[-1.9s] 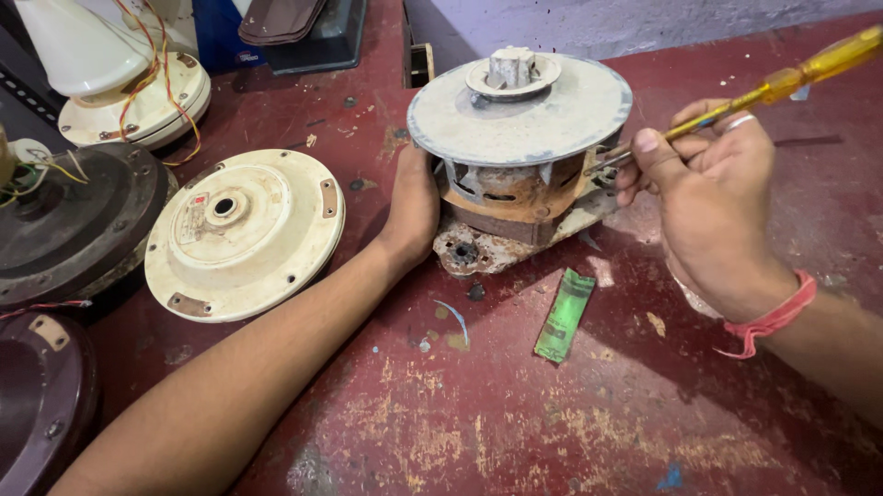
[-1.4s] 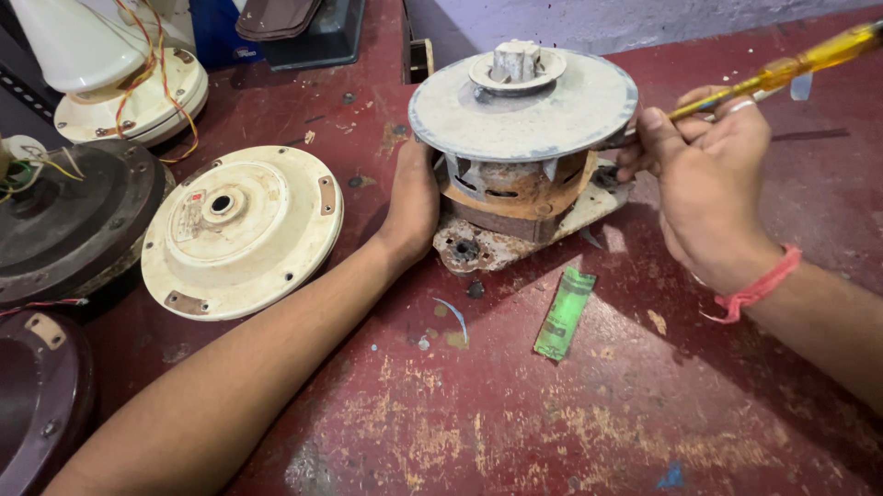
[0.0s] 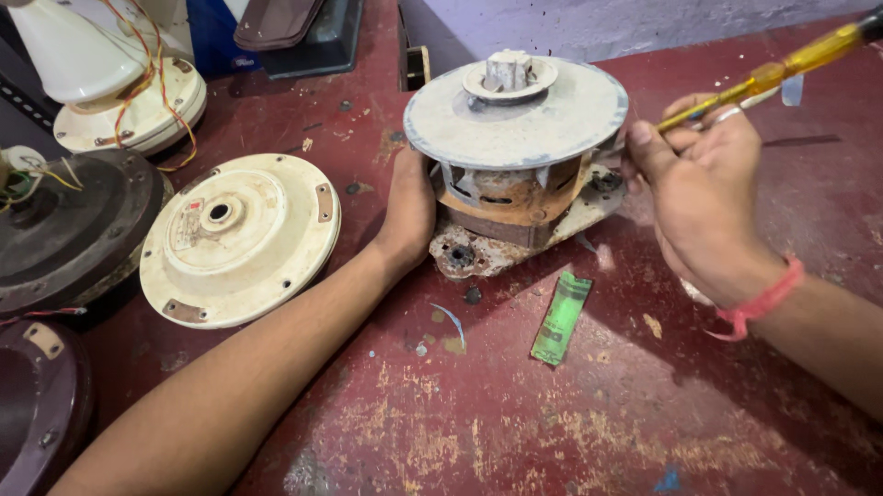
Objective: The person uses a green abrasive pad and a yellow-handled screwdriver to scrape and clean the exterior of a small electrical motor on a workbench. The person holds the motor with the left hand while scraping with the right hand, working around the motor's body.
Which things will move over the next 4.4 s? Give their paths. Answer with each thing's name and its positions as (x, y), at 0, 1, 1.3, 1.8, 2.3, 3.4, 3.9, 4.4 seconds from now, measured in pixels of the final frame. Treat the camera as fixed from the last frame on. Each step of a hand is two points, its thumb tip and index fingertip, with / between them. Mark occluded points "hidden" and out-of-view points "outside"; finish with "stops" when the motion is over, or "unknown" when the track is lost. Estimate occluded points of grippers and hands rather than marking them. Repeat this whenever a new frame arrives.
yellow-handled screwdriver: (752, 85) (747, 128) (753, 130) (750, 105) (752, 119) (745, 104) (741, 92) (750, 129)
right hand: (643, 129)/(658, 109) (643, 133)/(664, 128) (644, 136)/(663, 125) (648, 129)/(672, 115) (645, 140)/(667, 121) (637, 127)/(659, 109) (638, 129)/(657, 112) (646, 137)/(663, 127)

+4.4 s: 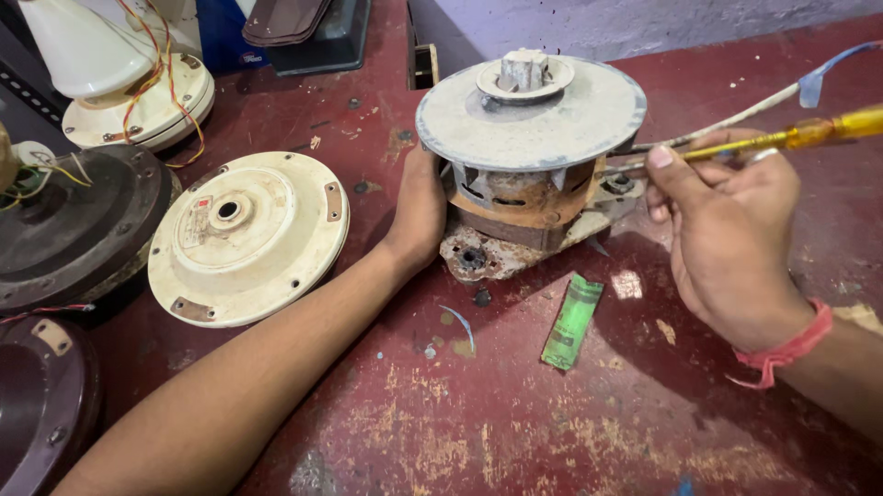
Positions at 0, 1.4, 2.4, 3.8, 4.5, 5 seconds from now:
yellow-handled screwdriver: (775, 139) (801, 128) (784, 204) (746, 220) (712, 242) (709, 274)
right hand: (666, 145)/(685, 135) (714, 131)/(735, 133) (678, 164)/(687, 167) (664, 155)/(673, 153) (636, 189)/(649, 188) (638, 205)/(650, 201)

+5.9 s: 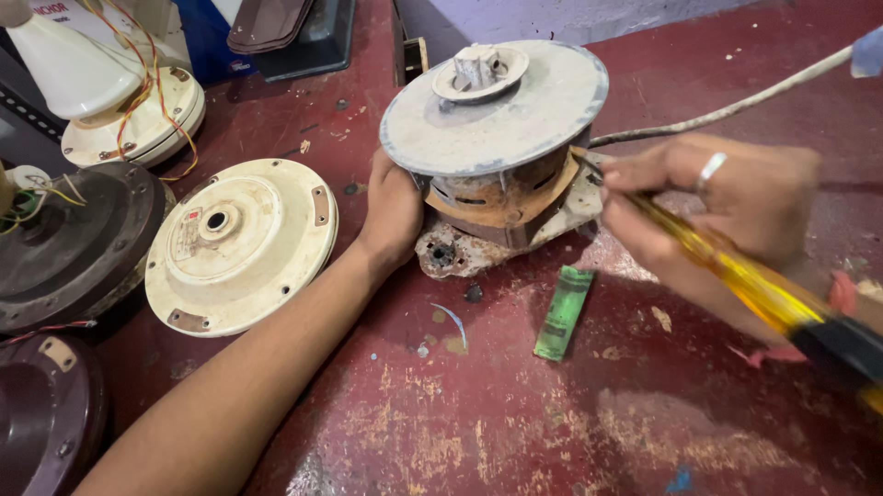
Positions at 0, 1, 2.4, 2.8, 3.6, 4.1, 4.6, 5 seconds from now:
yellow-handled screwdriver: (704, 252) (681, 253) (684, 275) (694, 248) (676, 253) (682, 252) (695, 259) (688, 269)
left hand: (418, 145)/(439, 130) (423, 149)/(445, 134) (418, 148)/(440, 131) (425, 154)/(449, 130) (418, 139)/(442, 117) (409, 136)/(438, 123) (407, 135)/(436, 125) (378, 138)/(399, 103)
right hand: (614, 177)/(624, 182) (601, 172)/(612, 184) (602, 185)/(611, 189) (618, 172)/(622, 174) (587, 187)/(598, 177) (596, 188)/(607, 182) (602, 190)/(614, 188) (602, 197)/(616, 192)

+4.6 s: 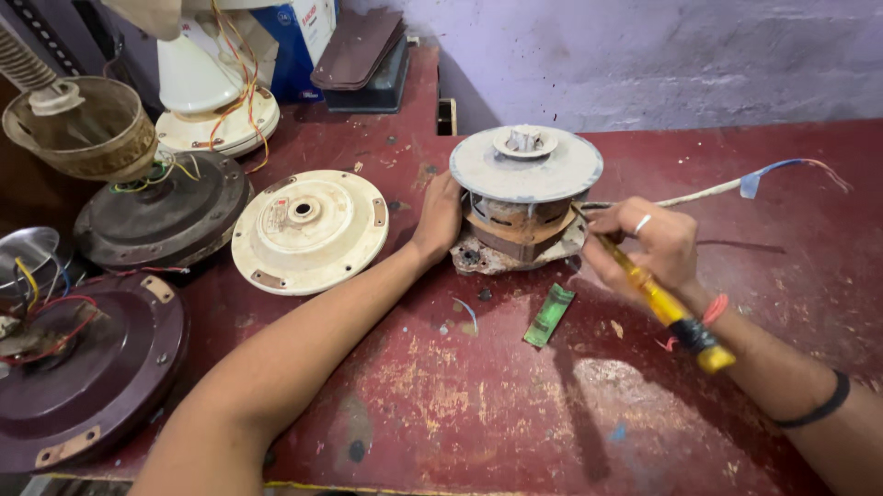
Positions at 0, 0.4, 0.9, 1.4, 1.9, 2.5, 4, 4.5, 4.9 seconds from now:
yellow-handled screwdriver: (640, 277) (635, 282) (632, 284) (642, 286) (639, 313) (701, 242) (693, 264) (708, 233) (705, 232)
rusty electric motor with grey disc: (523, 197) (522, 190) (528, 181) (540, 181) (538, 180) (541, 180) (543, 181) stops
left hand: (460, 168)/(478, 164) (441, 166)/(459, 146) (508, 173)/(517, 136) (502, 183)/(512, 150) stops
right hand: (588, 226)/(596, 225) (588, 230)/(597, 228) (587, 236)/(596, 230) (584, 229)/(593, 231) (578, 253)/(587, 255) (609, 223)/(607, 215) (601, 217)/(606, 219) stops

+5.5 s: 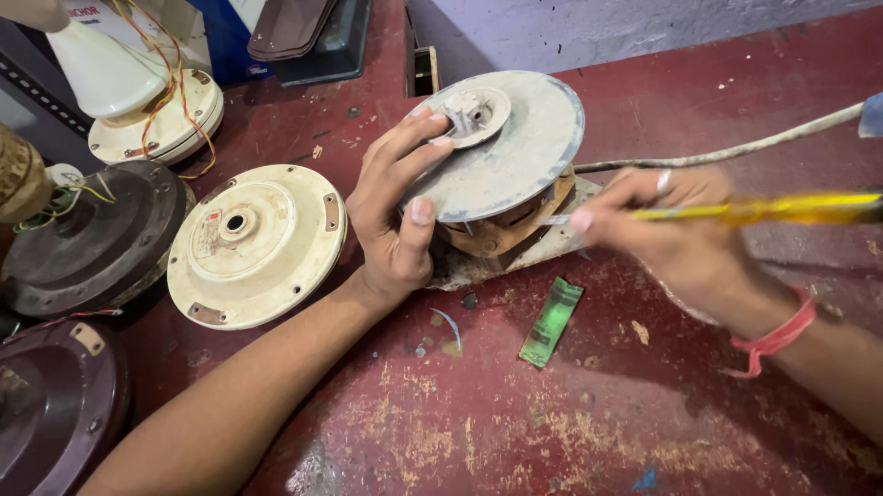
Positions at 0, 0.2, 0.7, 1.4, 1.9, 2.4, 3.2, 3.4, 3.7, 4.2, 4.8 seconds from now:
yellow-handled screwdriver: (738, 211) (748, 199) (715, 257) (718, 246) (728, 228) (746, 221) (720, 231) (752, 209) (727, 261) (668, 341) (716, 271)
left hand: (428, 197)/(445, 141) (430, 197)/(446, 140) (428, 198)/(445, 141) (428, 197)/(445, 140) (426, 196)/(443, 138) (430, 198)/(444, 139) (428, 197)/(444, 137) (429, 196)/(445, 137) (445, 204)/(455, 137) (450, 206)/(457, 136) (450, 210)/(453, 137)
right hand: (587, 218)/(590, 217) (587, 210)/(586, 210) (566, 241)/(570, 239) (573, 240)/(576, 239) (575, 235)/(578, 235) (588, 219)/(593, 221) (578, 235)/(581, 234) (590, 213)/(592, 213) (569, 238)/(576, 231) (542, 266)/(550, 258) (562, 230)/(562, 215)

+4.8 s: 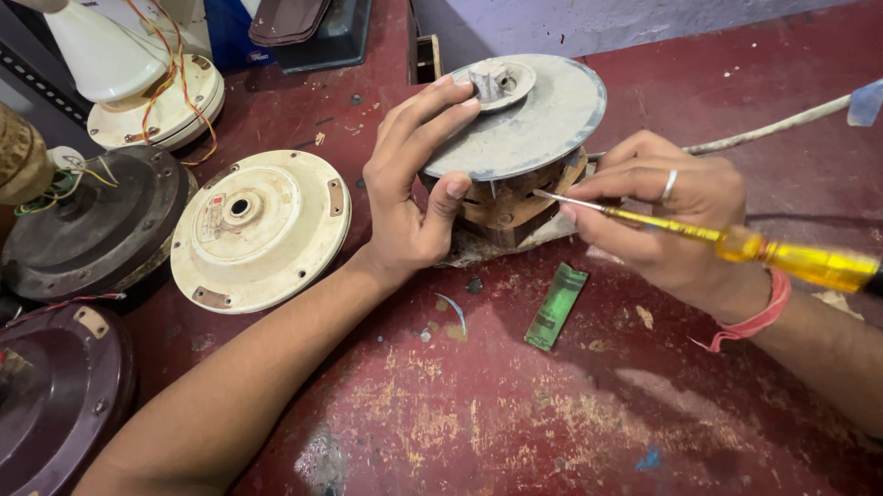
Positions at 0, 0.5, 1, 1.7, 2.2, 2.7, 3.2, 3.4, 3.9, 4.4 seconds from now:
yellow-handled screwdriver: (731, 241) (749, 159) (766, 140) (757, 123) (767, 108) (786, 101) (778, 111) (765, 133) (766, 123) (747, 230)
right hand: (576, 204)/(576, 189) (600, 178)/(591, 163) (598, 165)/(593, 150) (593, 159)/(591, 147) (601, 154)/(598, 153) (612, 148)/(607, 137) (600, 156)/(598, 152) (591, 158)/(590, 157) (595, 166)/(594, 164) (577, 189)/(584, 175)

